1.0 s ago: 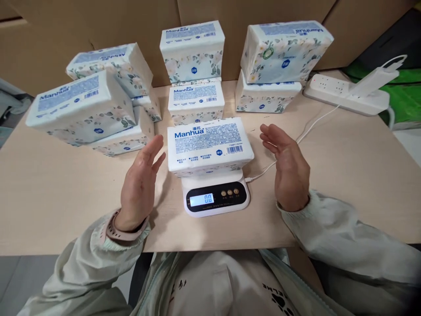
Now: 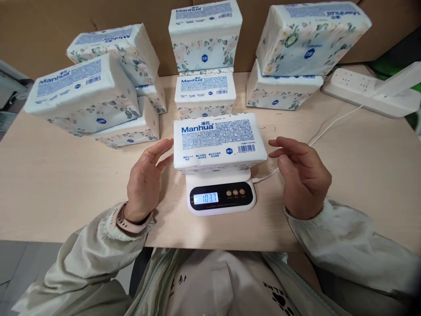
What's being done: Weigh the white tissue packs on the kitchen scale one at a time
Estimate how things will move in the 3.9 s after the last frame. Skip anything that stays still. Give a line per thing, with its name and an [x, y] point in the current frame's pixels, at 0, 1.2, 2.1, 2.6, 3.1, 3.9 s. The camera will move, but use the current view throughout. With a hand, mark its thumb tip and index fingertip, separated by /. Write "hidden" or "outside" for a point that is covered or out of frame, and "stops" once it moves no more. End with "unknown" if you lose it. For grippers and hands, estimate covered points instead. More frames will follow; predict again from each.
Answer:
white Manhua tissue pack: [219, 143] [219, 143] [203, 60] stops
white Manhua tissue pack: [312, 39] [312, 39] [312, 39] [311, 40] [278, 83] [216, 149]
left hand: [148, 151]/[169, 143] [150, 155]/[164, 151] unknown
right hand: [278, 156]/[275, 140] [277, 160]/[269, 142] [239, 77]/[232, 48] outside [351, 129]/[377, 47] [295, 164]/[294, 129]

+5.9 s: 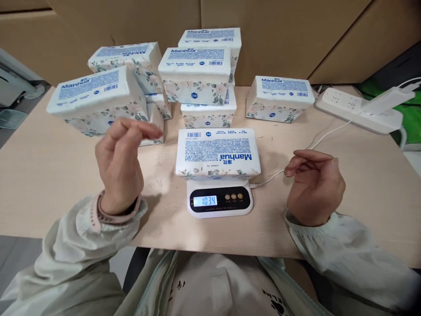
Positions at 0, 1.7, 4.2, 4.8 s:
white Manhua tissue pack: [217, 154] [147, 167] [134, 160] [134, 160]
left hand: [137, 126]/[153, 133] [154, 190]/[148, 185] [168, 185]/[171, 151] [163, 185]/[171, 152]
right hand: [339, 156]/[296, 155] [178, 139]/[164, 130] [290, 177]/[280, 148] [293, 175]/[285, 149]

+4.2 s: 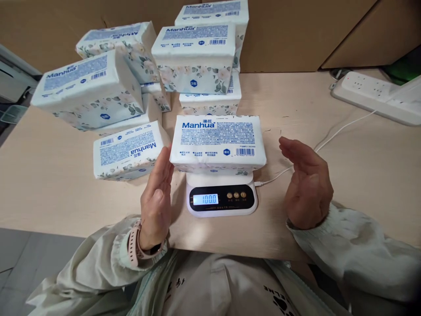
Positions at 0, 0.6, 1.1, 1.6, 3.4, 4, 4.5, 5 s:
white Manhua tissue pack: [194, 57] [194, 57] [194, 57] [194, 57] [208, 47] [217, 143] stops
left hand: [162, 185]/[167, 147] [157, 185]/[167, 148] [156, 185]/[167, 147] [159, 187]/[162, 147] [154, 54]/[180, 35] [171, 186]/[164, 147] [160, 185]/[163, 146] [157, 186]/[162, 148]
right hand: [302, 176]/[292, 143] [307, 174]/[299, 144] [305, 175]/[292, 142] [279, 172]/[278, 140] [252, 61]/[251, 16] [268, 188]/[278, 142] [305, 184]/[288, 148] [307, 184]/[291, 149]

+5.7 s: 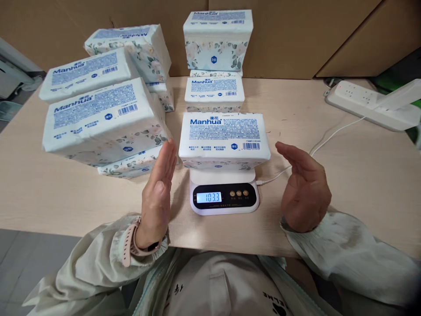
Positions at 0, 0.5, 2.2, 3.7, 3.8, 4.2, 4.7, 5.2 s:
white Manhua tissue pack: [214, 93] [214, 93] [241, 124] [231, 141] stops
left hand: [161, 177]/[171, 143] [157, 178]/[167, 139] [190, 160]/[207, 119] [166, 177]/[176, 142] [169, 177]/[176, 143] [165, 176]/[174, 143] [163, 176]/[167, 142] [164, 178]/[175, 144]
right hand: [312, 182]/[291, 148] [297, 177]/[293, 145] [296, 152]/[280, 103] [287, 180]/[286, 144] [286, 180]/[286, 144] [286, 180]/[286, 146] [289, 173]/[291, 142] [283, 178]/[289, 147]

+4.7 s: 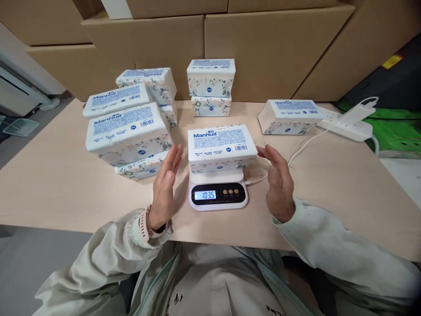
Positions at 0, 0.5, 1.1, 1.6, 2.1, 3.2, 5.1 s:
white Manhua tissue pack: [221, 147] [221, 147] [221, 147] [221, 147] [221, 147] [221, 147] [280, 83]
left hand: [170, 169]/[175, 145] [171, 170]/[180, 147] [172, 168]/[182, 148] [171, 169]/[180, 147] [168, 170]/[183, 148] [167, 169]/[180, 147] [260, 83]/[265, 83]
right hand: [268, 170]/[267, 147] [264, 174]/[266, 150] [263, 175]/[262, 150] [264, 175]/[263, 150] [264, 174]/[264, 149] [262, 175]/[264, 148] [289, 97]/[277, 79]

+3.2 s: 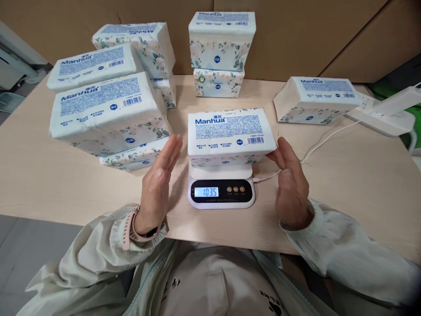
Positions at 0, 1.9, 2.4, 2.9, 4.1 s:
white Manhua tissue pack: [109, 114] [109, 114] [109, 114] [182, 103] [219, 135]
white Manhua tissue pack: [230, 136] [315, 51] [311, 52] stops
left hand: [159, 166]/[176, 137] [287, 50]/[291, 52] unknown
right hand: [276, 175]/[283, 141] [329, 70]/[311, 45] [208, 91]/[181, 69] unknown

